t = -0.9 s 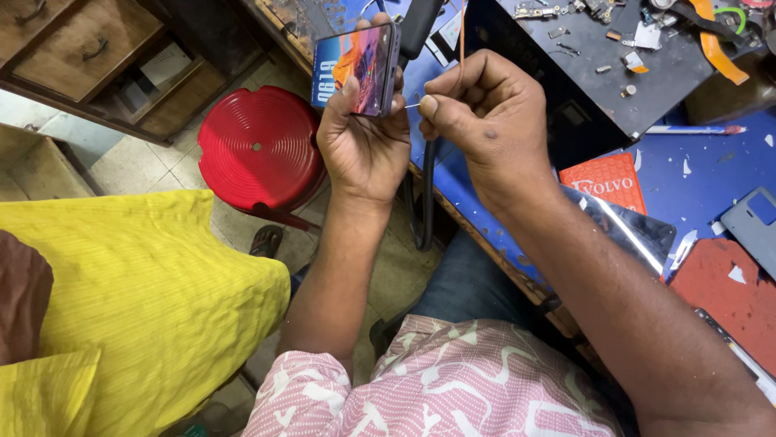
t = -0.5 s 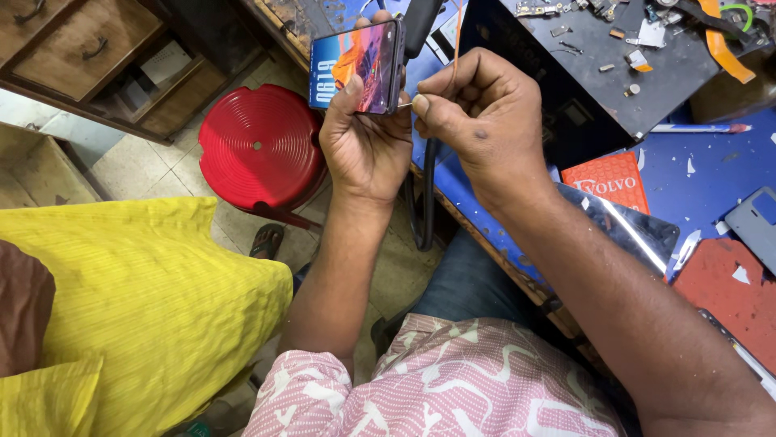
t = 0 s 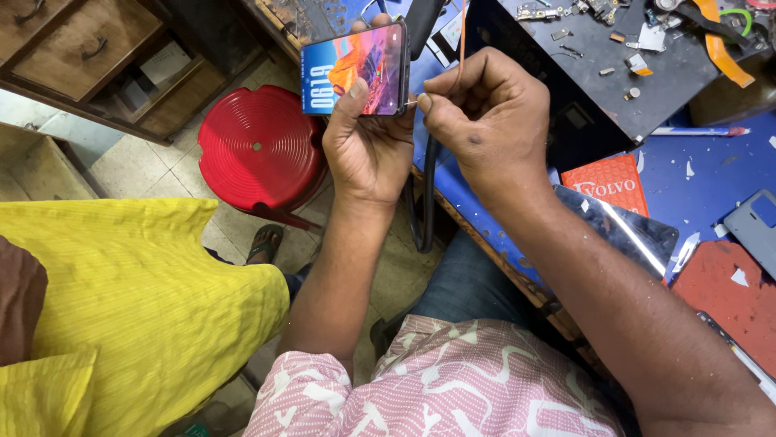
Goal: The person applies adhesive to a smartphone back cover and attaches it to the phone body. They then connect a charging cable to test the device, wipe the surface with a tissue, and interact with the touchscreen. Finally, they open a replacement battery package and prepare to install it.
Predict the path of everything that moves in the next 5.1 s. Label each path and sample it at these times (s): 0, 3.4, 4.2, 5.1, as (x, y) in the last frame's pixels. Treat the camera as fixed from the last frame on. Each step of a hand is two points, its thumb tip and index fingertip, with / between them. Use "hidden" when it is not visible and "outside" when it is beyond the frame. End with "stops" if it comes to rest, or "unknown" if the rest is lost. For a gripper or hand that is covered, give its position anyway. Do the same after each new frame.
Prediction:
grey phone back cover: (755, 229) (755, 229) (724, 234) (647, 227)
right hand: (423, 96)/(437, 92) outside outside outside

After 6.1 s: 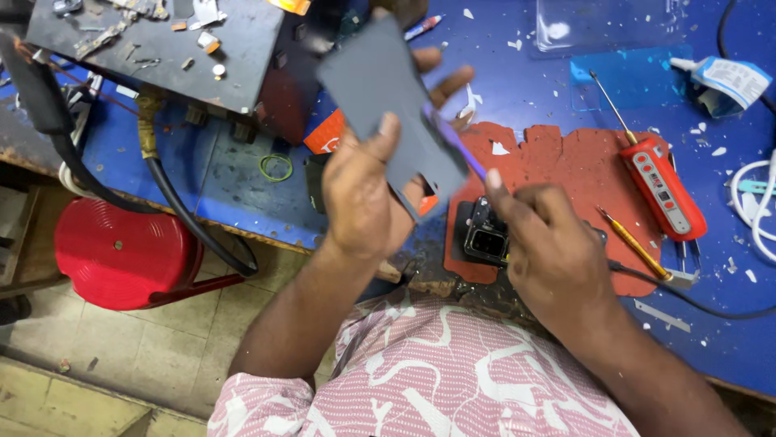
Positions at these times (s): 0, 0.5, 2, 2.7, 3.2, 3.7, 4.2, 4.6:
grey phone back cover: (392, 115) (367, 104) (419, 162) (475, 179) (468, 186) (478, 185) (475, 194) (485, 191)
purple toothbrush: (458, 146) (470, 139) (595, 163) stops
red electric glue remover tool: (662, 188) (662, 188) (670, 167) (539, 214) (534, 212) (557, 217) (542, 210) (567, 206)
left hand: (381, 109)/(402, 53) (351, 96)/(381, 48) (356, 121)/(418, 62) (463, 230)/(461, 96) (458, 239)/(464, 104) (454, 237)/(461, 99) (467, 251)/(476, 108) (473, 243)/(480, 102)
right hand: (522, 232)/(494, 180) (540, 215)/(521, 180) (666, 187)/(705, 148) (528, 226)/(550, 172) (510, 222)/(542, 168) (544, 231)/(551, 182) (502, 223)/(555, 185) (521, 215)/(584, 177)

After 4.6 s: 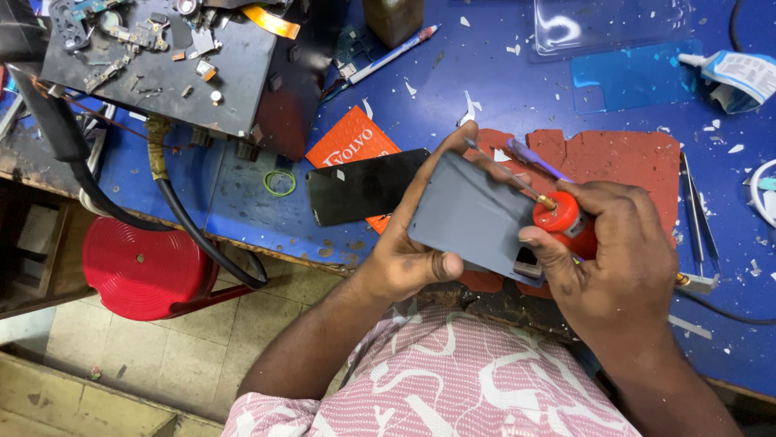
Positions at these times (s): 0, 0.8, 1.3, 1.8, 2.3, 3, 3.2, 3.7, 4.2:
grey phone back cover: (474, 218) (478, 224) (477, 224) (473, 223) (471, 221) (477, 237) (453, 255) (437, 244) (448, 221)
red electric glue remover tool: (565, 221) (555, 230) (555, 230) (540, 245) (522, 262) (541, 258) (612, 224) (606, 233) (565, 256)
left hand: (459, 272)/(469, 134) (467, 271)/(492, 150) (467, 270)/(491, 152) (460, 267)/(485, 149) (456, 267)/(480, 153) (452, 264)/(487, 160) (421, 232)/(487, 180) (428, 200)/(490, 222) (425, 182)/(497, 157)
right hand: (513, 236)/(572, 200) (511, 244)/(560, 205) (509, 245)/(560, 208) (502, 261)/(544, 216) (492, 286)/(526, 227) (510, 282)/(543, 224) (563, 242)/(612, 190) (578, 252)/(609, 206) (542, 284)/(570, 233)

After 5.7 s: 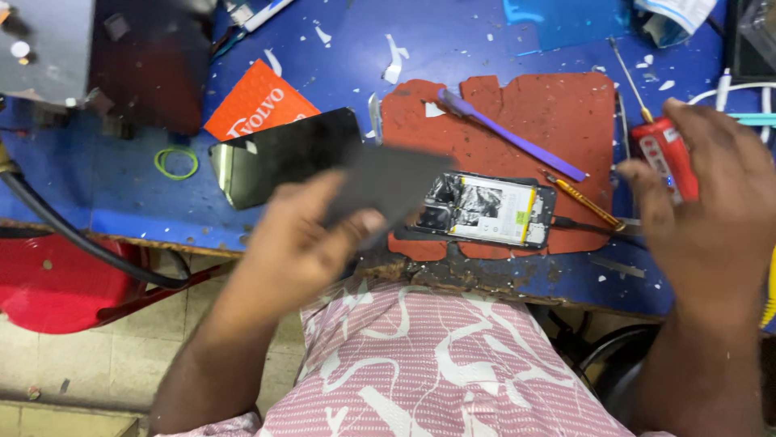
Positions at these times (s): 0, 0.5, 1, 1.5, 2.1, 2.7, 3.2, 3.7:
grey phone back cover: (388, 192) (678, 154) (703, 161) (476, 209) (463, 205) (473, 205) (473, 205) (504, 114)
opened smartphone with exposed battery: (481, 209) (481, 209) (481, 209) (481, 209) (481, 209) (473, 207) (472, 209) (415, 231)
left hand: (378, 221)/(395, 195) (389, 223)/(415, 191) (440, 247)/(446, 205) (406, 212)/(414, 188) (420, 231)/(431, 186) (426, 234)/(432, 182) (422, 234)/(436, 185) (79, 249)/(52, 237)
right hand: (607, 172)/(666, 115) (683, 254)/(694, 226) (748, 217)/(695, 163) (521, 248)/(475, 227) (500, 245)/(473, 217) (510, 250)/(505, 219) (525, 246)/(512, 212) (567, 110)/(551, 92)

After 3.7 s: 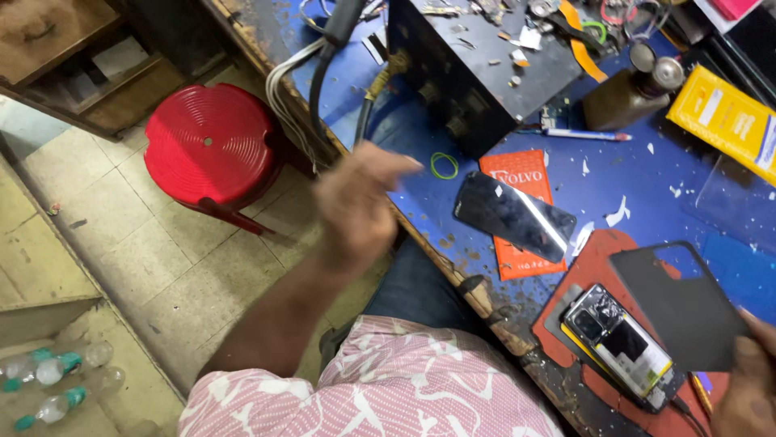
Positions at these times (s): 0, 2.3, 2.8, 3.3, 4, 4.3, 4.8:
grey phone back cover: (681, 306) (499, 238) stops
black and white adhesive tube: hidden hidden hidden hidden outside outside (671, 419)
right hand: (738, 340)/(730, 318) (642, 302)/(668, 284) (636, 314)/(662, 293) (637, 367)/(684, 324) outside outside outside/(705, 425)

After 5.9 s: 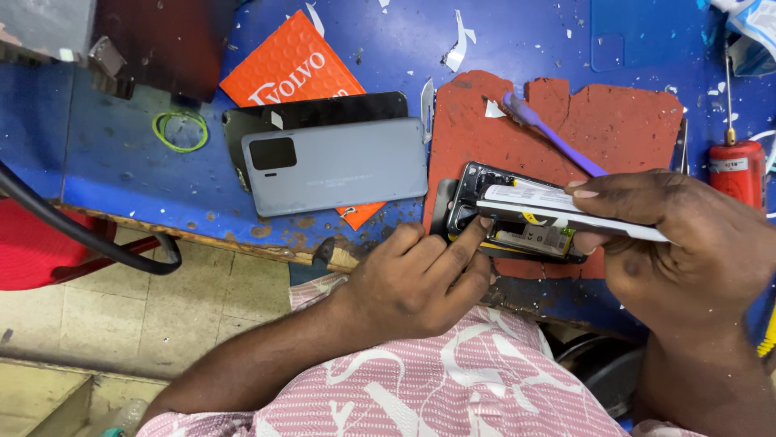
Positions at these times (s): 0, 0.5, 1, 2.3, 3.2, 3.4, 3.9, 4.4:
black and white adhesive tube: (570, 212) (575, 189) (585, 169) (625, 173) (667, 194) (677, 201) (702, 218) (718, 235)
right hand: (601, 195)/(602, 195) (626, 190)/(610, 171) (641, 174)/(625, 147) (660, 173)/(662, 160) (681, 190)/(691, 182) (698, 195)/(704, 188) (710, 208)/(732, 214) (745, 226)/(750, 228)

